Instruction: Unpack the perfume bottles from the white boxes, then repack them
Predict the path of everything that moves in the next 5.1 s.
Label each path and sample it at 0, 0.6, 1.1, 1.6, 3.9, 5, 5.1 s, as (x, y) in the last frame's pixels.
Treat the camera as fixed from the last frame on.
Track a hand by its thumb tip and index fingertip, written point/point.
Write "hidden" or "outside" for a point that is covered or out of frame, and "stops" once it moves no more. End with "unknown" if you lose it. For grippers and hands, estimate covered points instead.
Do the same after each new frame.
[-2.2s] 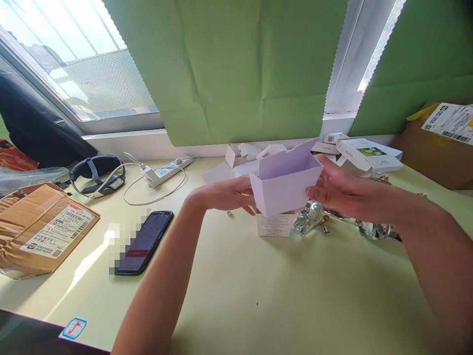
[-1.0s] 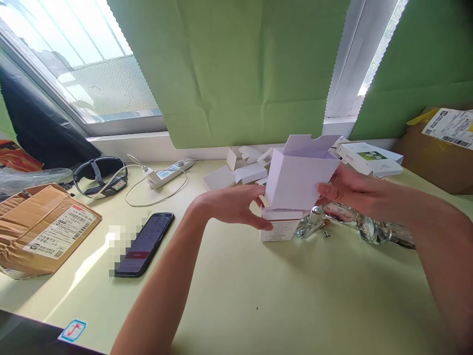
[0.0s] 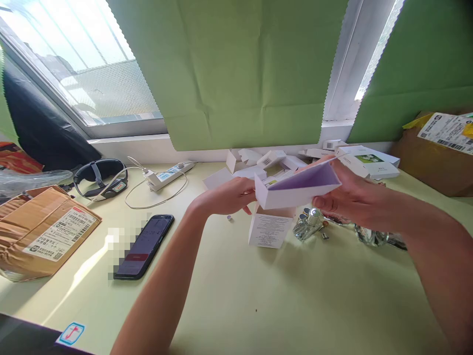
white cardboard box insert: (296, 188) (285, 192) (261, 199) (273, 174) (265, 195) (276, 203) (277, 205)
right hand: (312, 202)/(320, 189) (305, 206)/(305, 193) (288, 206)/(277, 190) (297, 179)/(284, 172) (284, 204)/(280, 195) (285, 198)/(286, 200) (283, 202)/(289, 206)

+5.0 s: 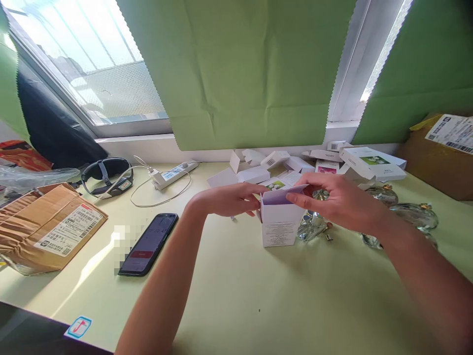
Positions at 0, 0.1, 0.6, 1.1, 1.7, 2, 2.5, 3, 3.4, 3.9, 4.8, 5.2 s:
white cardboard box insert: (281, 203) (281, 205) (282, 207) (282, 210) (282, 213) (282, 212) (282, 213) (280, 213) (279, 213) (281, 216) (276, 211) (276, 211)
left hand: (260, 208)/(278, 205) (259, 205)/(276, 201) (272, 210)/(279, 195) (273, 213)/(285, 201) (269, 209)/(280, 200) (263, 209)/(273, 203) (265, 206)/(276, 202) (269, 199)/(273, 202) (270, 204)/(275, 204) (268, 203)/(273, 204) (266, 199)/(266, 201) (265, 199)/(266, 200)
right hand: (290, 199)/(291, 201) (288, 202)/(293, 207) (290, 200)/(293, 203) (291, 208)/(296, 208) (294, 213)/(291, 213) (293, 210)/(294, 212) (294, 213)/(291, 211) (292, 211)/(297, 219) (291, 210)/(292, 223) (289, 209)/(291, 216) (326, 208)/(310, 203) (319, 234)/(307, 222)

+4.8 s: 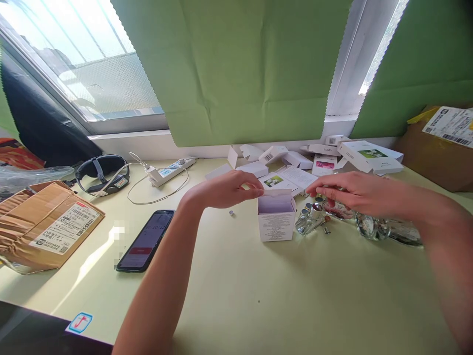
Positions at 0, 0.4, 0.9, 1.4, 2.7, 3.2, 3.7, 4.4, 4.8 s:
clear glass perfume bottle with silver cap: (310, 218) (311, 218) (305, 198) (281, 207) (276, 207) (277, 210) hidden hidden hidden
left hand: (264, 193)/(265, 196) (263, 194)/(264, 195) (265, 197)/(264, 198) (266, 197)/(266, 202) (269, 203)/(270, 197) (278, 210)/(275, 208) (275, 216)/(279, 214) (266, 238)/(270, 221) (274, 239)/(283, 219)
right hand: (324, 201)/(308, 197) (317, 227)/(305, 216) (313, 210)/(310, 198) (288, 215)/(288, 212) (277, 218)/(282, 212) (280, 222)/(274, 209) (288, 223)/(265, 187) (292, 225)/(272, 189) (294, 214)/(272, 191)

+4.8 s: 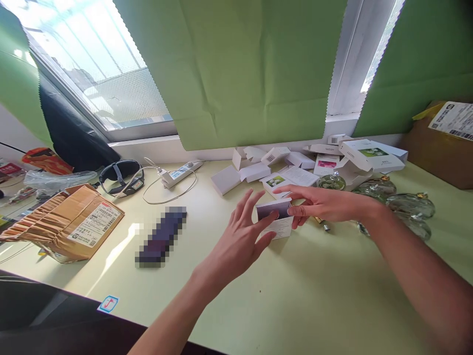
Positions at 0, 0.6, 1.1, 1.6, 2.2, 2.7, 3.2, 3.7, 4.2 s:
left hand: (273, 234)/(281, 216) (264, 198)/(270, 182) (224, 185)/(255, 176) (269, 211)/(274, 204) (265, 204)/(272, 211) (266, 204)/(272, 211) (260, 212)/(273, 194) (263, 213)/(272, 193) (261, 214)/(274, 198)
right hand: (290, 211)/(272, 190) (290, 208)/(275, 189) (290, 212)/(276, 193) (291, 209)/(273, 195) (290, 209)/(273, 198) (287, 217)/(270, 200) (282, 212)/(266, 197) (283, 208)/(266, 198) (280, 207)/(268, 202)

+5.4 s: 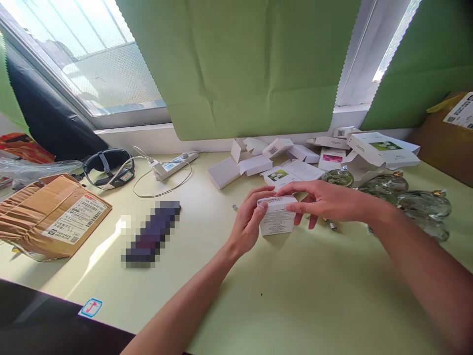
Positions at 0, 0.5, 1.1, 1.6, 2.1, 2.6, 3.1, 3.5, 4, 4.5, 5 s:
white perfume box with printed text: (278, 217) (278, 217) (278, 217) (277, 217) (277, 217) (278, 215) (270, 205) (243, 175) (244, 172) (238, 172) (238, 172)
left hand: (266, 204)/(279, 197) (266, 205)/(282, 198) (268, 211)/(280, 198) (266, 206)/(271, 192) (267, 208)/(274, 193) (281, 220)/(276, 199) (269, 203)/(261, 194) (244, 171)/(235, 169) (260, 165)/(254, 146) (301, 194)/(291, 168) (287, 177)/(279, 164)
right hand: (288, 207)/(272, 198) (287, 206)/(273, 198) (287, 205)/(273, 198) (284, 202)/(274, 200) (283, 206)/(273, 200) (305, 180)/(303, 171) (398, 126)/(386, 129) (421, 119)/(402, 122) (424, 124)/(410, 124) (426, 127)/(421, 122) (376, 137)/(370, 133)

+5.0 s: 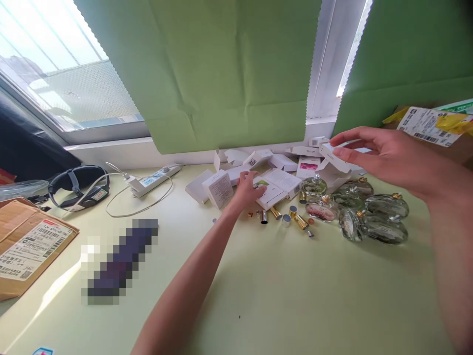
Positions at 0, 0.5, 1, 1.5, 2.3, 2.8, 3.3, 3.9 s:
white perfume box with green flower picture: (276, 187) (275, 189) (271, 177) (277, 176) (278, 165) (280, 169) stops
left hand: (268, 188)/(260, 175) (261, 190)/(254, 175) (257, 168)/(250, 147) (252, 163)/(244, 141) (267, 154)/(258, 139) (268, 154)/(259, 145) (271, 155)/(262, 148) (269, 154)/(262, 149)
right hand: (334, 150)/(331, 146) (316, 162)/(313, 155) (308, 176)/(303, 164) (304, 201)/(286, 159) (309, 191)/(290, 171) (306, 192)/(290, 170) (306, 193)/(290, 171) (306, 188)/(289, 170)

